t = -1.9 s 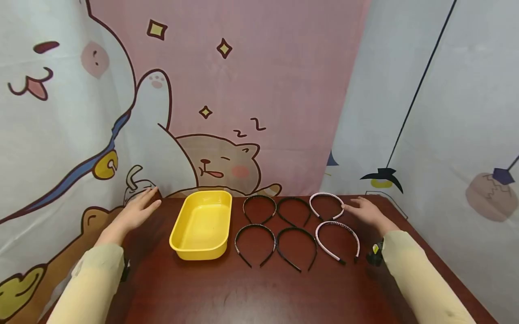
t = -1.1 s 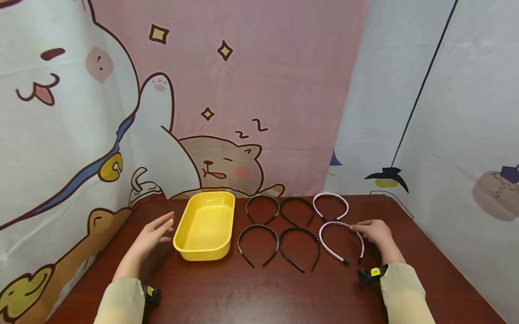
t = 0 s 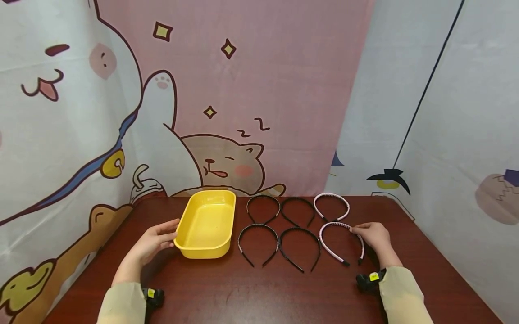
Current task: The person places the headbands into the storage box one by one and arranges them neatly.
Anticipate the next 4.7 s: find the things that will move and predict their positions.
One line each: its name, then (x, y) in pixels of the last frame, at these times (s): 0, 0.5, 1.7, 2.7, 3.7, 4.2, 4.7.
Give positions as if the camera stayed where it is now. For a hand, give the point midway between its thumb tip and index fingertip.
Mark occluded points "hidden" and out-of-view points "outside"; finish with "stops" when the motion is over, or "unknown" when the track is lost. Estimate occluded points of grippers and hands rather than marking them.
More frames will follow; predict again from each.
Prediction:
pink headband with black tips: (341, 241) (341, 241) (340, 240) (333, 232) (322, 221) (319, 219) (313, 217)
right hand: (361, 231) (362, 232) (362, 231) (356, 223) (343, 211) (340, 208) (332, 205)

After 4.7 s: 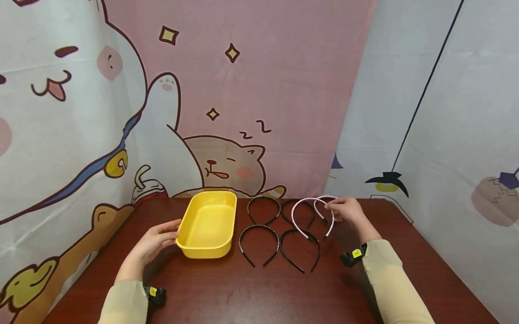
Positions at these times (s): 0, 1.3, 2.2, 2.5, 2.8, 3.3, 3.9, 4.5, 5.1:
pink headband with black tips: (313, 218) (298, 218) (284, 212) (279, 213) (272, 213) (261, 209) (247, 203) (237, 201) (227, 200)
right hand: (332, 206) (318, 208) (304, 201) (298, 201) (292, 202) (282, 199) (267, 192) (258, 190) (248, 191)

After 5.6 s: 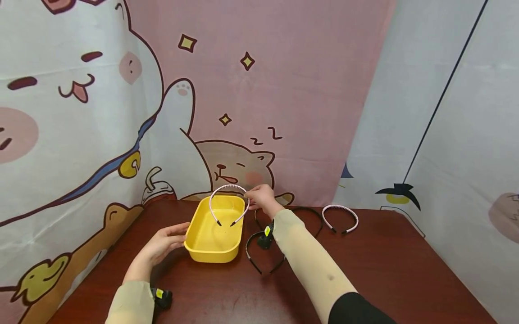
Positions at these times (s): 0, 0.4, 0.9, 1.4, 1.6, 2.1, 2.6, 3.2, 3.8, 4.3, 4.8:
pink headband with black tips: (230, 204) (225, 206) (221, 210) (220, 213) (220, 214) (221, 220) (218, 231) stops
right hand: (251, 196) (247, 199) (243, 203) (242, 206) (242, 208) (243, 210) (242, 210) (239, 211) (258, 211) (290, 218) (324, 224)

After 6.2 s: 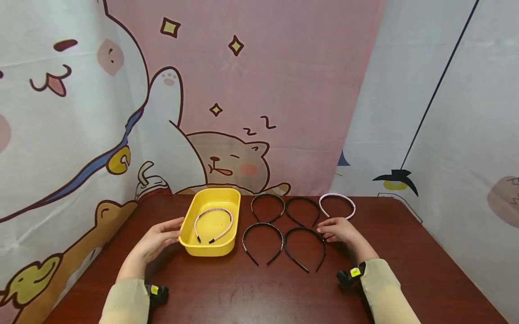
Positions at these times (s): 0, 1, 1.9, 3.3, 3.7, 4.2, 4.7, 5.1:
plain black toothed headband: (305, 248) (305, 248) (307, 248) (308, 241) (308, 239) (309, 233) (309, 224) (307, 222)
right hand: (323, 230) (319, 234) (320, 234) (324, 227) (326, 224) (327, 218) (327, 208) (325, 207)

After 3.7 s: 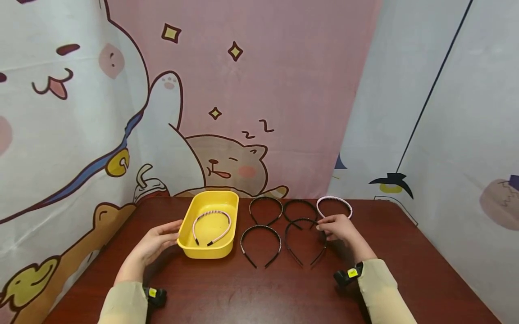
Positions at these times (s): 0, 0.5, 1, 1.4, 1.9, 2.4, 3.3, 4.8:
plain black toothed headband: (306, 240) (306, 235) (305, 225) (303, 222) (295, 222) (284, 219) (276, 212) (258, 200)
right hand: (323, 226) (324, 220) (324, 210) (322, 209) (314, 208) (302, 206) (294, 198) (277, 187)

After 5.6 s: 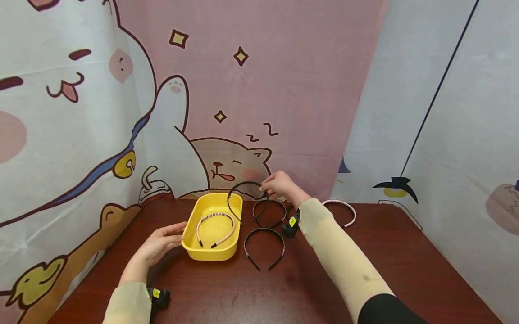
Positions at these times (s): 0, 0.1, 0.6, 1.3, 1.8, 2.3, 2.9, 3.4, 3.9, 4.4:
plain black toothed headband: (248, 202) (246, 202) (238, 204) (229, 205) (225, 207) (224, 208) (220, 211) (219, 212) (218, 216) (217, 216)
right hand: (266, 188) (264, 189) (256, 190) (249, 192) (246, 194) (242, 197) (239, 198) (239, 203) stops

